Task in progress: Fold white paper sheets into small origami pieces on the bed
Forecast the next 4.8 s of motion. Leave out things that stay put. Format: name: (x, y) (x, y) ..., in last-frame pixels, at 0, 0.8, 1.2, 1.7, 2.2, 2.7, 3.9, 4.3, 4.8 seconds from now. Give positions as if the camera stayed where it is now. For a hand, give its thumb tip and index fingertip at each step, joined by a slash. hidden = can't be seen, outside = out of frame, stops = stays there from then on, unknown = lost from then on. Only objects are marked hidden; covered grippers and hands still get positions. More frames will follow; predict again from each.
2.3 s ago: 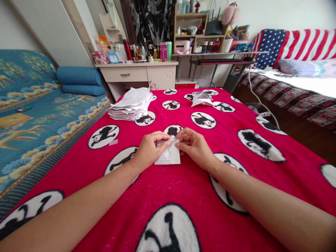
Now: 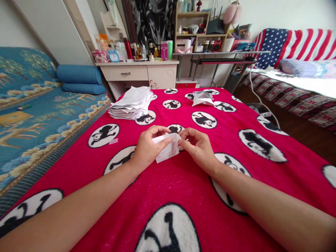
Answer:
small folded white paper: (169, 148) (168, 147) (170, 149) (170, 152) (174, 152) (175, 151) (176, 140) (172, 134) (176, 146)
left hand: (172, 139)/(170, 132) (173, 137)/(171, 135) (171, 133)/(172, 135) (172, 136)/(172, 139) (169, 139)/(172, 139) (167, 139)/(172, 136) (173, 141)/(177, 140) (172, 140)/(170, 141) (176, 149)/(174, 149)
right hand: (179, 141)/(182, 144) (178, 136)/(179, 139) (174, 140)/(177, 142) (173, 143)/(176, 137) (177, 139)/(181, 133) (178, 137)/(181, 134) (186, 127)/(183, 136) (180, 133)/(185, 140) (180, 132)/(183, 141)

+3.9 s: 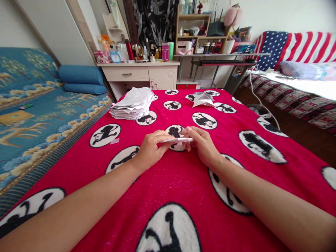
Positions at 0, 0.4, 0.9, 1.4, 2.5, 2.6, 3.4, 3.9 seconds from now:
small folded white paper: (177, 140) (173, 135) (177, 146) (178, 148) (179, 140) (179, 140) (173, 138) (174, 136)
left hand: (174, 142)/(178, 141) (173, 140)/(171, 141) (177, 149)/(175, 149) (174, 140)/(172, 152) (177, 147)/(176, 132) (177, 147)/(176, 132) (170, 133)/(171, 130) (172, 138)/(168, 126)
right hand: (187, 128)/(184, 136) (181, 133)/(186, 141) (181, 133)/(184, 142) (179, 135)/(181, 143) (185, 131)/(182, 128) (185, 131)/(182, 129) (185, 129)/(179, 132) (181, 137)/(179, 133)

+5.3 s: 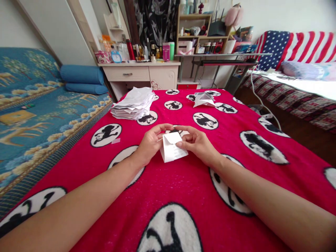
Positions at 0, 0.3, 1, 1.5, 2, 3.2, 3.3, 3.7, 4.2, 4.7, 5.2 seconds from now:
small folded white paper: (173, 146) (175, 137) (174, 148) (174, 149) (175, 150) (174, 149) (174, 149) (173, 149) (173, 148) (174, 149) (174, 146)
left hand: (173, 137)/(172, 128) (171, 135)/(171, 130) (173, 143)/(175, 139) (173, 144)/(174, 141) (171, 148)/(172, 148) (165, 147)/(170, 149) (165, 148)/(171, 151) (163, 151)/(171, 155) (163, 154)/(168, 153) (165, 154)/(167, 147) (168, 144)/(170, 134)
right hand: (177, 144)/(176, 129) (181, 139)/(181, 126) (178, 145)/(177, 141) (179, 146)/(177, 142) (181, 148)/(178, 148) (184, 147)/(176, 149) (185, 148)/(177, 150) (187, 149)/(177, 152) (189, 153)/(178, 153) (185, 152)/(177, 147) (182, 142)/(179, 142)

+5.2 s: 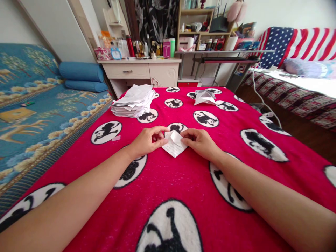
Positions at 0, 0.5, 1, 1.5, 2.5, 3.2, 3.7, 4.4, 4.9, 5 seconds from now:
small folded white paper: (174, 143) (175, 132) (175, 137) (180, 149) (180, 148) (178, 151) stops
left hand: (168, 142)/(170, 132) (171, 134)/(172, 134) (171, 133)/(168, 123) (175, 141)/(173, 137) (174, 141)/(174, 137) (177, 139)/(176, 139) (173, 151)/(177, 154) (179, 160)/(176, 157) (174, 159)/(173, 149) (174, 159)/(172, 151)
right hand: (183, 140)/(179, 139) (188, 127)/(182, 132) (183, 133)/(187, 139) (184, 139)/(187, 140) (180, 137)/(178, 134) (179, 142)/(178, 140) (187, 151)/(182, 152) (180, 159)/(184, 154) (185, 153)/(189, 148) (185, 150)/(192, 150)

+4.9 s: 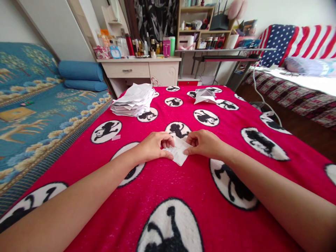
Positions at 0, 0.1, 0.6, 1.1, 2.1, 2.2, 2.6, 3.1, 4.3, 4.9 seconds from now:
small folded white paper: (179, 150) (179, 150) (178, 146) (176, 131) (178, 147) (178, 148) (177, 147) (176, 144) (176, 149) (178, 147)
left hand: (174, 158)/(173, 148) (174, 158)/(173, 150) (190, 163)/(178, 149) (181, 139)/(176, 143) (169, 142)/(175, 143) (169, 142)/(174, 144) (167, 142)/(171, 146) (166, 140)/(167, 141) (167, 144)/(173, 149) (175, 149)/(171, 148)
right hand: (185, 152)/(189, 146) (185, 149)/(192, 149) (179, 140)/(188, 149) (182, 132)/(185, 125) (189, 142)/(181, 144) (191, 143)/(181, 145) (193, 147)/(182, 151) (185, 144)/(180, 141) (189, 150)/(178, 152) (180, 147)/(182, 139)

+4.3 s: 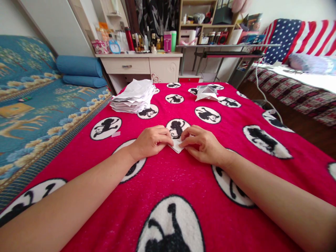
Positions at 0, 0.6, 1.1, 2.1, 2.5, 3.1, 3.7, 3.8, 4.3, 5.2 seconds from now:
small folded white paper: (177, 146) (179, 144) (177, 138) (178, 139) (178, 139) (176, 147) (173, 139) (172, 140) (178, 127) (175, 136)
left hand: (167, 141)/(174, 146) (176, 146)/(172, 145) (176, 138)/(172, 137) (171, 131)/(168, 137) (170, 129)/(163, 137) (181, 140)/(175, 146) (171, 125)/(175, 128) (168, 121)/(172, 125) (177, 132)/(178, 133) (177, 135)/(176, 132)
right hand: (190, 147)/(179, 149) (181, 144)/(183, 136) (179, 137)/(185, 137) (184, 134)/(183, 136) (184, 133)/(185, 136) (180, 137)/(181, 147) (180, 134)/(182, 136) (181, 134)/(182, 135) (186, 130)/(185, 125) (177, 137)/(177, 133)

